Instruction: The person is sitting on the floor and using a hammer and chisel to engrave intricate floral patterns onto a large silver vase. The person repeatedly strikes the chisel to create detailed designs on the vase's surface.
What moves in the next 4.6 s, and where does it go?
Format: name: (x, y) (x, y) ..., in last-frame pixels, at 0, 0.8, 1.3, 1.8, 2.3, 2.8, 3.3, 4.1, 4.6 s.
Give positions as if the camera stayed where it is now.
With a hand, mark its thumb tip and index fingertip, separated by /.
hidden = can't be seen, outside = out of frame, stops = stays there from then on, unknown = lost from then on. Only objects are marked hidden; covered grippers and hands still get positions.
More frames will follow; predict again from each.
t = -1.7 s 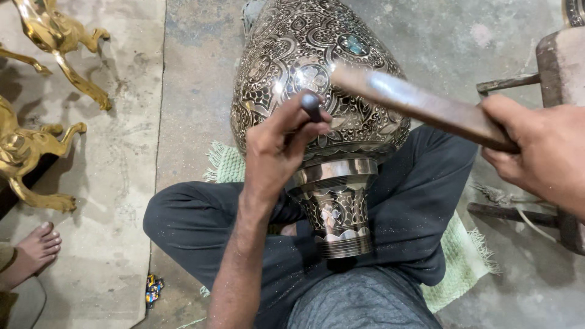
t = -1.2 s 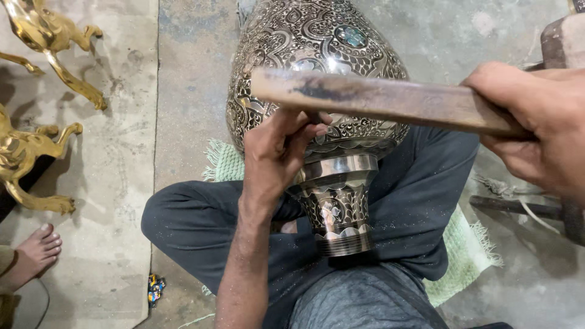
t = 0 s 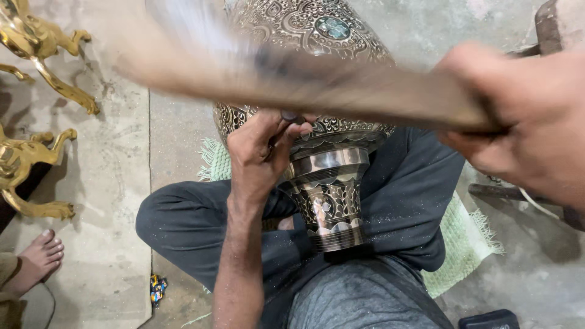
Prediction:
flat wooden mallet stick: (329, 80) (363, 89) (327, 124) (296, 127) (307, 142) (318, 133) (319, 137) (331, 133) (379, 110)
dark metal chisel: (288, 118) (292, 129) hidden hidden hidden hidden hidden hidden (320, 137)
left hand: (294, 122)/(298, 114) (299, 125)/(300, 109) (280, 135)/(281, 132) (287, 140)/(286, 145) (286, 135)/(287, 125) (285, 139)/(289, 141) (282, 136)/(290, 134) (293, 128)/(303, 124) (304, 134)/(328, 121)
right hand: (446, 124)/(433, 97) (446, 125)/(455, 103) (446, 150)/(447, 123) (417, 140)/(424, 120) (423, 152)/(437, 131) (429, 151)/(434, 137) (428, 138)/(437, 131) (435, 140)/(445, 134) (427, 158)/(429, 130)

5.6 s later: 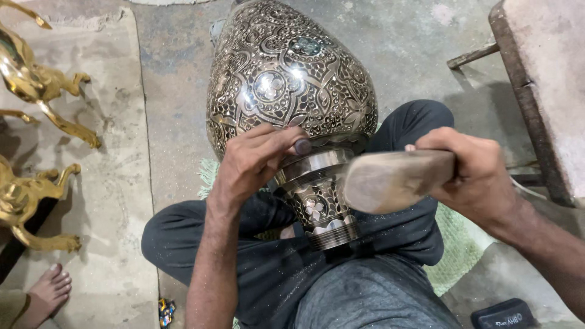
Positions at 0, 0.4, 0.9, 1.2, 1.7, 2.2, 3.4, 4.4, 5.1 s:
flat wooden mallet stick: (402, 178) (419, 110) (386, 122) (381, 118) (452, 98) (379, 98) (342, 136) (384, 132) (354, 138)
dark metal chisel: (299, 147) (210, 107) (297, 133) (303, 139) (303, 133) (299, 137) hidden (309, 143) (300, 139)
left hand: (281, 145)/(298, 132) (230, 125)/(214, 99) (291, 143)/(300, 124) (289, 141)/(306, 124) (287, 140)/(304, 118) (287, 138)/(301, 123) (291, 142)/(298, 139) (287, 148)/(304, 133) (290, 149)/(295, 143)
right hand: (406, 176)/(414, 148) (409, 176)/(413, 149) (407, 168)/(407, 141) (417, 156)/(417, 127) (399, 147)/(412, 135) (407, 156)/(420, 132) (388, 156)/(390, 135) (388, 157)/(391, 132) (416, 150)/(414, 134)

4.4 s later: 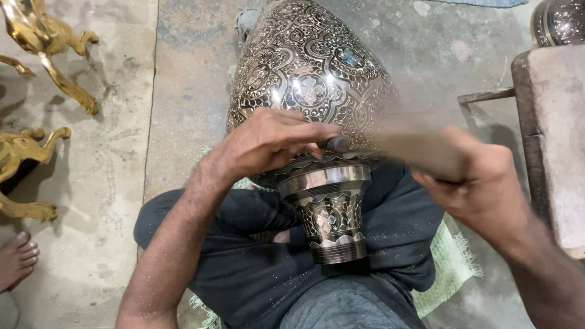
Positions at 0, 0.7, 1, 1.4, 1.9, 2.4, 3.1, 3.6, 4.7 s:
flat wooden mallet stick: (416, 146) (377, 147) (390, 125) (393, 114) (359, 106) (352, 143) (350, 266) (349, 272) (403, 171)
dark metal chisel: (333, 143) (326, 138) (323, 135) (306, 136) (298, 137) (276, 179) (253, 223) (219, 221) (411, 137)
large engraved silver vase: (315, 102) (315, 102) (315, 102) (315, 102) (315, 102) (315, 102) (300, 116) (301, 109) (301, 109)
left hand: (308, 145)/(330, 133) (315, 146)/(322, 141) (312, 138)/(327, 128) (301, 137)/(310, 122) (301, 144)/(298, 139) (292, 143)/(295, 138) (255, 220)/(255, 213) (224, 213)/(216, 204) (396, 139)/(420, 129)
right hand: (414, 172)/(423, 147) (437, 170)/(439, 154) (441, 157)/(448, 151) (431, 159)/(436, 128) (424, 163)/(429, 134) (426, 164)/(429, 148) (376, 275)/(364, 247) (357, 274)/(350, 261) (396, 209)/(399, 199)

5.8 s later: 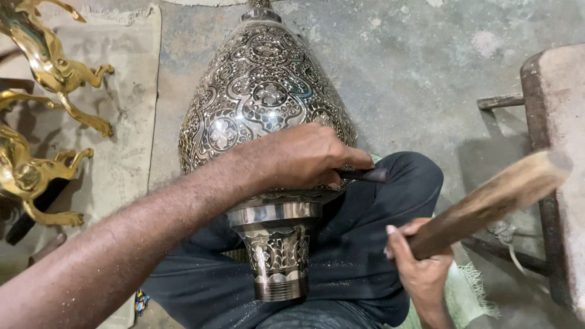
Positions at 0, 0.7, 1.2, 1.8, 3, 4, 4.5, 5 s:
flat wooden mallet stick: (486, 203) (384, 189) (400, 192) (393, 198) (468, 214) (366, 206) (457, 199) (425, 207)
dark metal chisel: (362, 174) (359, 183) (357, 181) (356, 187) (352, 191) (339, 175) (331, 182) (328, 184)
left hand: (341, 181)/(372, 167) (337, 163)/(367, 165) (339, 163)/(366, 165) (341, 181)/(367, 176) (332, 191)/(360, 179) (322, 177)/(341, 172) (318, 196)/(338, 177) (312, 201)/(331, 181)
right hand: (391, 232)/(404, 229) (372, 230)/(377, 213) (387, 231)/(394, 232) (380, 226)/(391, 226) (379, 226)/(393, 231) (373, 247)/(376, 222) (388, 234)/(400, 221) (384, 235)/(396, 228)

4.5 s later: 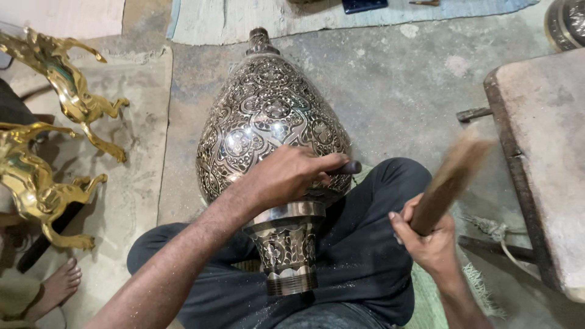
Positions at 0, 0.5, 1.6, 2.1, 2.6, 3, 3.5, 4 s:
flat wooden mallet stick: (450, 183) (423, 189) (389, 175) (464, 154) (441, 159) (377, 160) (420, 163) (451, 169)
dark metal chisel: (342, 168) (339, 172) (356, 151) (358, 151) (355, 155) (360, 160) stops
left hand: (331, 181)/(348, 164) (325, 187)/(341, 169) (341, 162)/(356, 147) (343, 160)/(354, 143) (340, 165)/(352, 147) (329, 159)/(358, 146) (327, 158)/(351, 145) (331, 161)/(355, 151)
right hand: (393, 220)/(402, 208) (390, 217)/(400, 211) (390, 222)/(399, 196) (412, 200)/(426, 181) (400, 197)/(412, 188) (388, 209)/(396, 196) (402, 203)/(414, 199) (398, 200)/(409, 194)

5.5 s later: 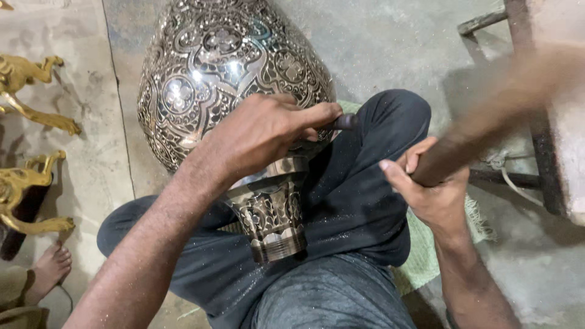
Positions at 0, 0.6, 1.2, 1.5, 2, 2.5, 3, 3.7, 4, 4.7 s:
flat wooden mallet stick: (498, 114) (394, 123) (365, 119) (418, 105) (398, 123) (371, 125) (396, 167) (370, 116) (368, 103) (310, 120)
dark metal chisel: (336, 122) (337, 122) (315, 128) (311, 129) (306, 139) (303, 137) (307, 143) (300, 115) (308, 120) hidden
left hand: (309, 120)/(336, 109) (312, 126)/(336, 110) (293, 139)/(311, 111) (291, 138)/(305, 113) (283, 146)/(300, 130) (283, 143)/(298, 125) (284, 154)/(296, 136) (298, 123)/(303, 103) (308, 124)/(310, 98) (291, 140)/(289, 136)
right hand: (390, 163)/(407, 168) (390, 166)/(400, 159) (393, 174)/(398, 152) (408, 160)/(419, 149) (407, 167)/(417, 156) (402, 171)/(414, 160) (399, 165)/(400, 160) (381, 169)/(393, 154) (411, 145)/(416, 126) (414, 126)/(417, 116)

